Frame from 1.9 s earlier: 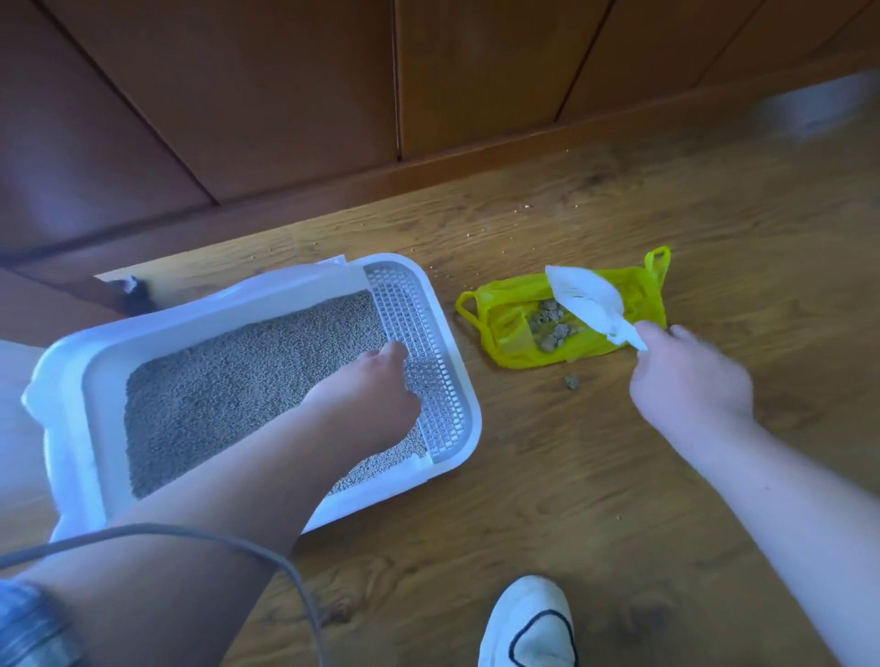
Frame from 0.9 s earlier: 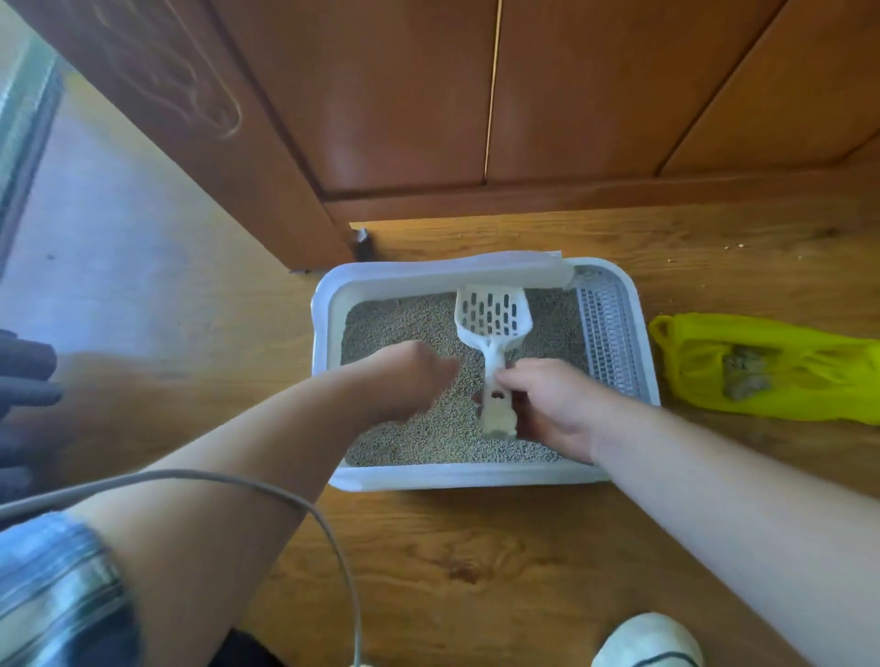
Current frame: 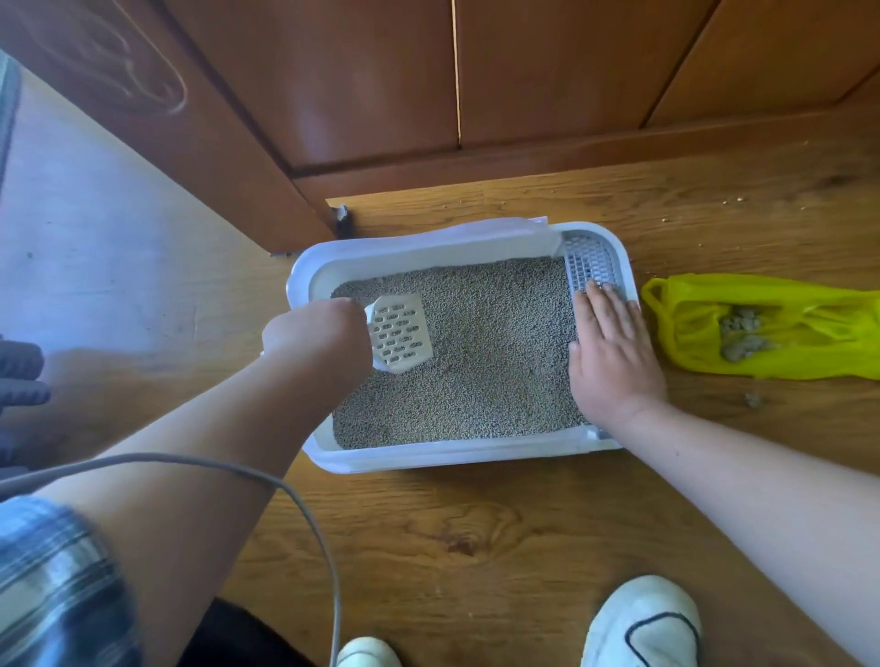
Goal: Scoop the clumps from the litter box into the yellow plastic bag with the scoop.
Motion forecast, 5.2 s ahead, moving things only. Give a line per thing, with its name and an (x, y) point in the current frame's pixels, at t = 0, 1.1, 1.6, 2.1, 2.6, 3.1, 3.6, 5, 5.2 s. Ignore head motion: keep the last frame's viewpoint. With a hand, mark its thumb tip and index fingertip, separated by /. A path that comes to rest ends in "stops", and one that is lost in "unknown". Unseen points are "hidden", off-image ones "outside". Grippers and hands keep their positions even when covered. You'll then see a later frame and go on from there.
white slotted litter scoop: (381, 334) (523, 346) (463, 354) (460, 350) (442, 369) (474, 394) (518, 380) (478, 352) (470, 351)
left hand: (337, 345)/(355, 326) (505, 356)/(515, 352) (433, 361)/(442, 334) (432, 361)/(441, 354) (411, 369)/(425, 366) (432, 389)/(439, 389) (492, 382)/(490, 384) (448, 363)/(466, 344) (439, 360)/(460, 347)

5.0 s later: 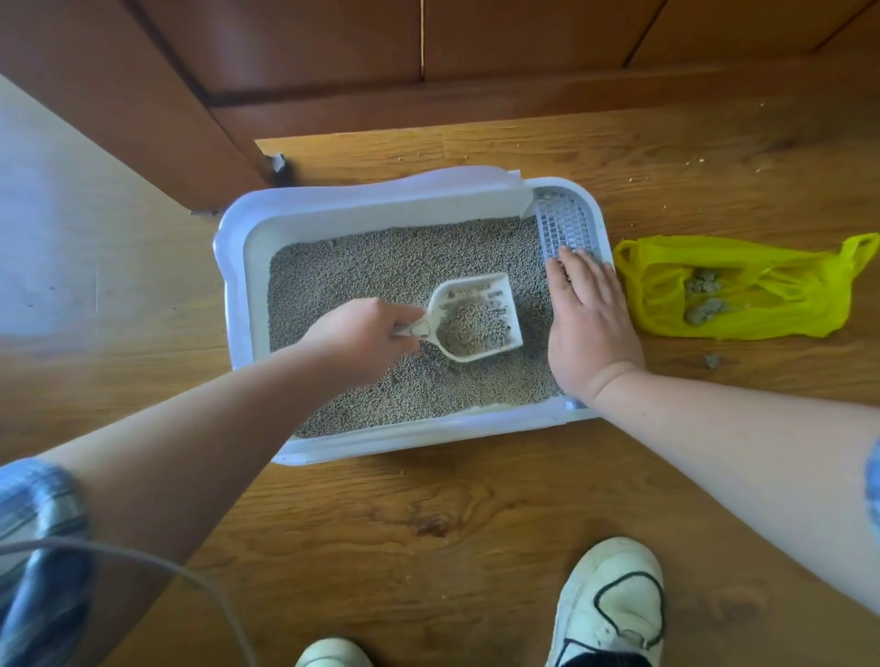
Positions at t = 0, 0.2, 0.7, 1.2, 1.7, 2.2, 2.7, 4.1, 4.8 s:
white slotted litter scoop: (448, 322) (440, 321) (439, 314) (460, 289) (593, 247) (738, 285) (719, 279) (438, 277) (389, 266)
left hand: (416, 334)/(434, 313) (406, 332)/(428, 317) (408, 329)/(428, 322) (424, 306)/(443, 290) (563, 273)/(566, 250) (683, 307)/(729, 273) (662, 288)/(719, 261) (238, 306)/(230, 236) (248, 326)/(208, 222)
right hand: (565, 309)/(556, 259) (564, 310)/(556, 259) (564, 309)/(556, 257) (564, 309)/(555, 258) (689, 309)/(667, 266) (766, 373)/(783, 323) (758, 365)/(770, 324) (428, 328)/(427, 332) (438, 267)/(423, 274)

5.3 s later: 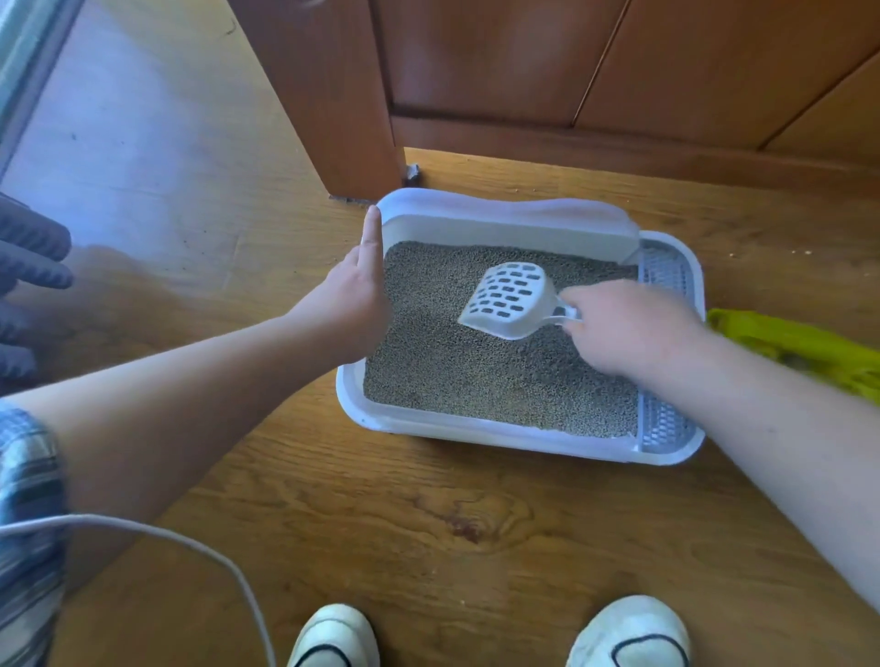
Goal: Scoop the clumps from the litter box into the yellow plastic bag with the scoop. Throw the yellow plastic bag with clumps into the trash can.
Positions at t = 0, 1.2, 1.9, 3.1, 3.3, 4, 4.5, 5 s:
white slotted litter scoop: (531, 307) (433, 359) (499, 342) (514, 335) stops
yellow plastic bag: (804, 351) (804, 351) (804, 351) (804, 351) (804, 351) (788, 381) (765, 381) (852, 361)
small grey litter clump: (785, 449) (785, 449) (785, 449) (785, 449) (785, 449) (830, 397) hidden hidden
left hand: (371, 296)/(370, 208) (368, 295)/(373, 205) (471, 324)/(485, 294) (793, 398)/(788, 369) (793, 398)/(806, 376) (726, 339)/(750, 291) (728, 337)/(716, 338) (848, 298)/(836, 297)
right hand: (576, 318)/(577, 320) (477, 368)/(478, 367) (537, 346)/(532, 334) outside (862, 472)/(843, 453) (835, 403)/(837, 395) outside outside

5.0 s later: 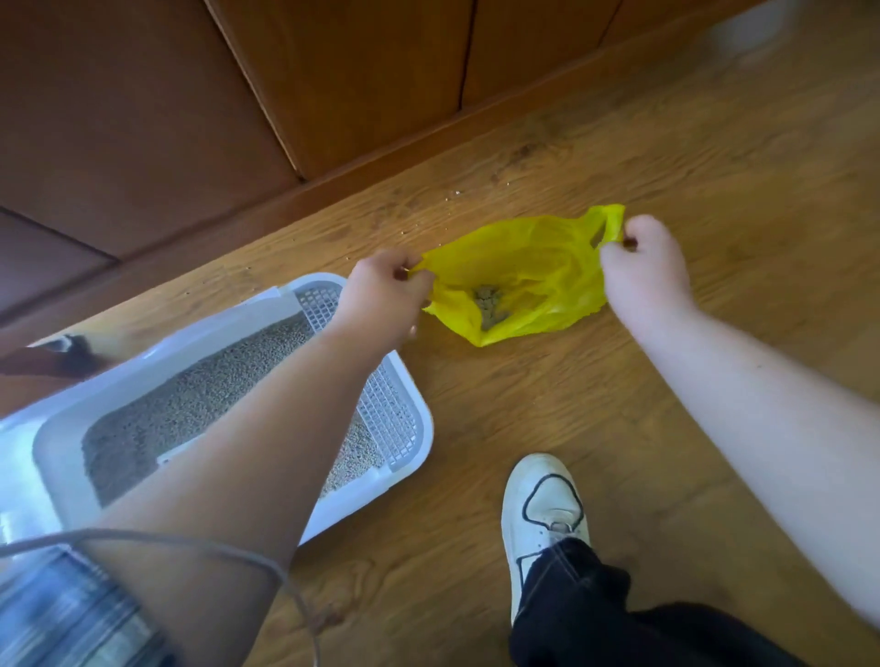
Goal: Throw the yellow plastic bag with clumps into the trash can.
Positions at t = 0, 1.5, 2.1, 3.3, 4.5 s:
yellow plastic bag: (513, 276) (90, 456) (92, 445) (45, 553) (150, 522)
left hand: (424, 276)/(426, 273) outside outside outside outside
right hand: (612, 248)/(610, 255) outside outside outside outside

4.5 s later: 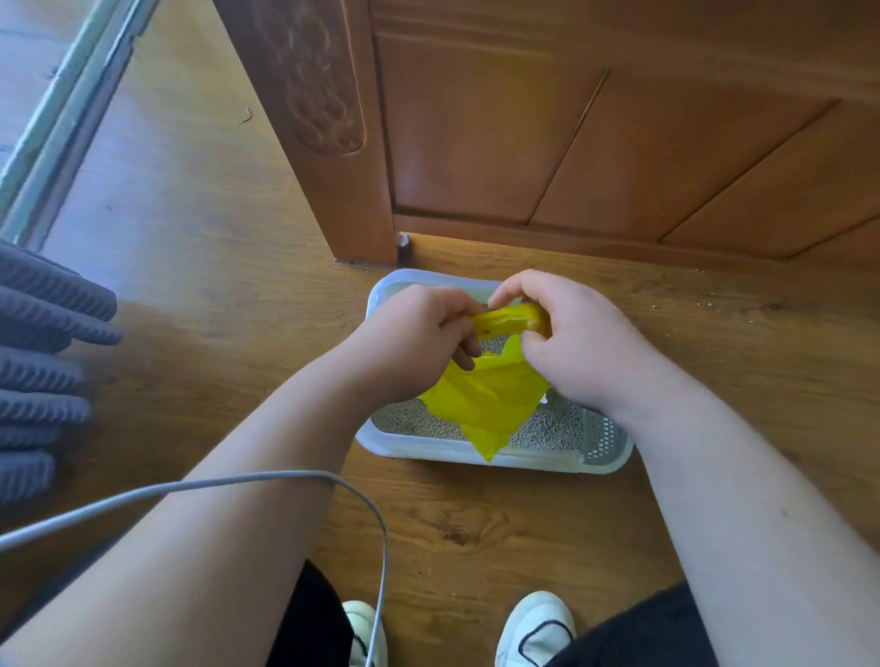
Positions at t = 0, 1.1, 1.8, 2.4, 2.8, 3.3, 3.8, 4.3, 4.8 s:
yellow plastic bag: (490, 385) (479, 317) (475, 336) (503, 325) (507, 354) (583, 203) hidden hidden hidden
left hand: (464, 320)/(487, 334) (453, 242)/(467, 242) (341, 260)/(354, 259) (497, 288)/(493, 258) (499, 288)/(512, 266) (429, 261)/(440, 232) unknown
right hand: (531, 335)/(488, 307) (550, 279)/(561, 299) (619, 327)/(633, 346) (523, 294)/(530, 286) (512, 289)/(534, 266) (583, 206)/(573, 190) unknown

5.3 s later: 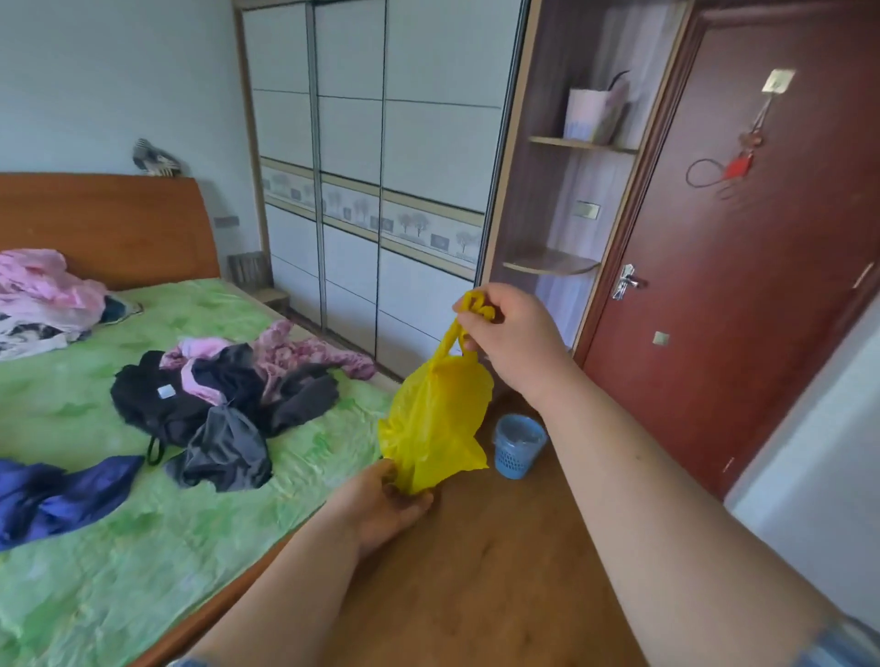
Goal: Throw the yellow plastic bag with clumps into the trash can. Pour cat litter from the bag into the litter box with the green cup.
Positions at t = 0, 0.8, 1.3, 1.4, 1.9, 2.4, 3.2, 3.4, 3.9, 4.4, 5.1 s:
yellow plastic bag: (439, 410) (541, 279) (563, 283) (559, 287) (545, 311) (525, 383) (514, 438) (514, 438) (514, 438) hidden hidden
left hand: (401, 468)/(408, 464) (518, 293)/(523, 295) (556, 287)/(560, 285) (551, 289)/(554, 287) (536, 299)/(538, 294) (518, 349)/(515, 348) (505, 372)/(500, 373) (506, 342)/(500, 342) (499, 263)/(488, 256) (486, 216)/(472, 199) (443, 228)/(420, 205)
right hand: (463, 310)/(458, 311) (572, 192)/(570, 194) (593, 208)/(591, 207) (588, 214)/(587, 214) (565, 242)/(564, 242) (540, 317)/(539, 318) (527, 372)/(521, 374) (525, 340)/(519, 340) (515, 249)/(506, 242) (502, 210)/(491, 198) (454, 205)/(435, 184)

